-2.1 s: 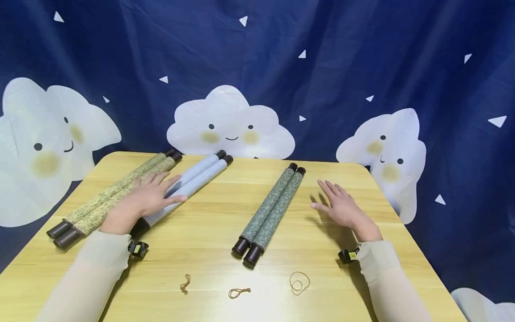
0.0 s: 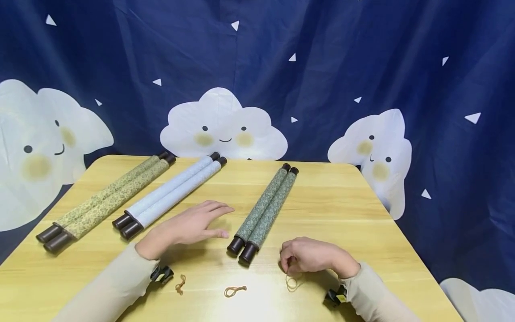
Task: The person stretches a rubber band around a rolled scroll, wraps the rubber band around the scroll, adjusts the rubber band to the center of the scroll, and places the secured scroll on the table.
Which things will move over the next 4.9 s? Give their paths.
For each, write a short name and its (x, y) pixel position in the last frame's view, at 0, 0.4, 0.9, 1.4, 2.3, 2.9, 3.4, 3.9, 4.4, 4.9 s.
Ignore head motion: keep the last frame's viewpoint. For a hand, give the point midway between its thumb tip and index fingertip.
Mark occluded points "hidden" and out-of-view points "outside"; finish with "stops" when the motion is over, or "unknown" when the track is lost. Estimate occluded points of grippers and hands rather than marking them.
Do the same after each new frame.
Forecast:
tan rubber band: (293, 281) (291, 276) (282, 264) (259, 225) (253, 222) (261, 212) (265, 211) (290, 198) (300, 196) (301, 196)
right hand: (287, 275) (284, 265) (276, 245) (258, 226) (258, 221) (277, 209) (280, 204) (295, 191) (301, 188) (303, 188)

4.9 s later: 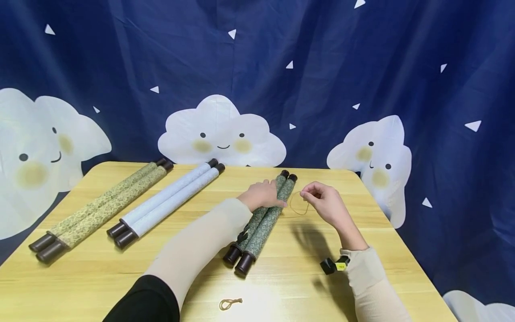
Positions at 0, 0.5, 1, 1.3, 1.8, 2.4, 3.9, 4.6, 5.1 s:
dark green patterned scroll: (262, 219) (261, 219) (255, 213) (253, 209) (248, 207) (245, 206) (228, 224) (219, 217) (221, 225)
tan rubber band: (299, 203) (300, 203) (299, 203) (300, 203) (304, 200) (314, 197) (295, 198) (282, 192) (278, 204)
left hand: (279, 193) (277, 201) (281, 200) (282, 197) (278, 193) (279, 192) (271, 211) (261, 198) (268, 210)
right hand: (301, 195) (303, 194) (302, 194) (303, 194) (306, 191) (318, 186) (298, 192) (279, 215) (274, 199)

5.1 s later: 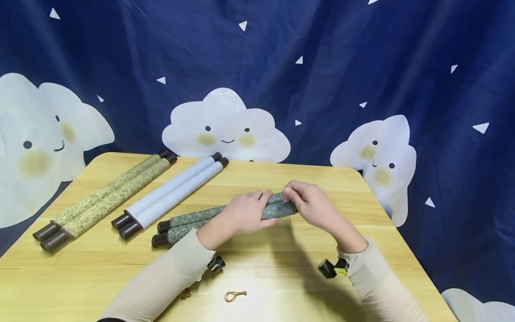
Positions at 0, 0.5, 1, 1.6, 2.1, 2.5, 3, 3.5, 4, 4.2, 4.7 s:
dark green patterned scroll: (230, 219) (237, 223) (231, 218) (228, 209) (222, 210) (218, 212) (219, 214) (220, 214) (219, 214) (218, 215) (223, 216)
tan rubber band: (286, 200) (298, 211) (276, 195) (278, 199) (275, 209) (272, 215) (276, 203) (262, 218) (281, 192) (284, 189) (291, 195)
left hand: (274, 206) (280, 217) (275, 209) (271, 196) (267, 190) (263, 188) (267, 197) (267, 192) (265, 188) (266, 189) (275, 202)
right hand: (283, 195) (286, 196) (275, 196) (275, 229) (271, 240) (269, 258) (271, 237) (253, 256) (301, 213) (306, 194) (297, 202)

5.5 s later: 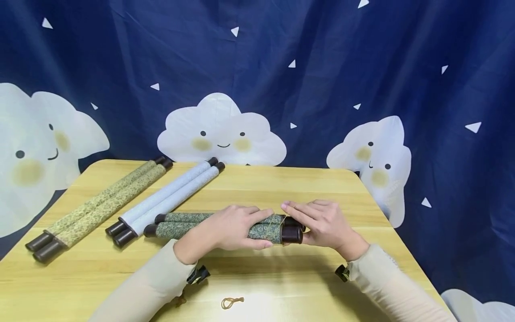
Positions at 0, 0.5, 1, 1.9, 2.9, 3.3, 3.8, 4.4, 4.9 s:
tan rubber band: (282, 228) (280, 229) (280, 221) (277, 206) (277, 212) (273, 216) (272, 215) stops
left hand: (270, 228) (269, 229) (268, 222) (274, 215) (273, 219) (280, 220) (272, 220) (276, 220) (271, 218)
right hand: (284, 222) (279, 232) (282, 221) (289, 193) (282, 203) (278, 204) (283, 204) (280, 206) (286, 201)

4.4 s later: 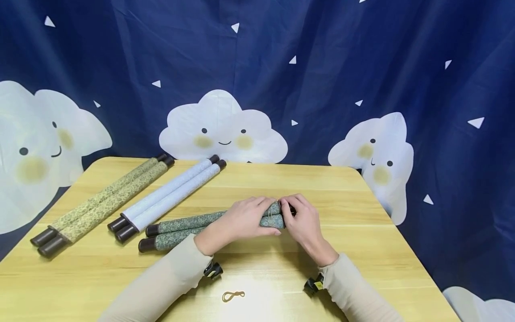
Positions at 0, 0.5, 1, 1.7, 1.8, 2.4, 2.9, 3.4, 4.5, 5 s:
dark green patterned scroll: (220, 226) (228, 221) (226, 222) (228, 221) (228, 221) (231, 219) (229, 220) (231, 219) (228, 219) (232, 217)
left hand: (277, 217) (272, 214) (275, 214) (276, 213) (275, 213) (266, 213) (272, 213) (268, 214) (271, 213) (260, 213)
right hand: (280, 203) (287, 198) (286, 199) (287, 198) (287, 198) (290, 196) stops

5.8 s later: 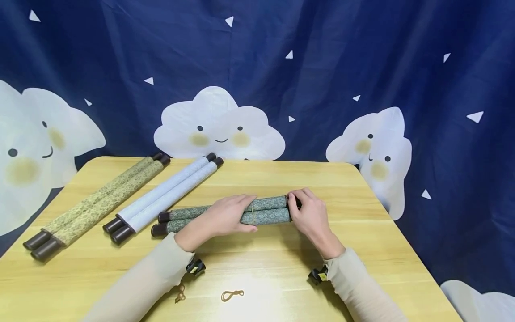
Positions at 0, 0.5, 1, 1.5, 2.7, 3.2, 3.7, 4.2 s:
dark green patterned scroll: (229, 216) (228, 216) (228, 216) (230, 214) (231, 213) (237, 211) (235, 211) (240, 209)
tan rubber band: (253, 208) (251, 208) (248, 208) (246, 208) (243, 211) (244, 206) stops
left hand: (255, 213) (253, 213) (252, 213) (250, 213) (252, 210) (243, 210) (249, 209) (243, 210)
right hand: (287, 196) (288, 197) (288, 196) (290, 195) (290, 194) (295, 192) (294, 192) (298, 190)

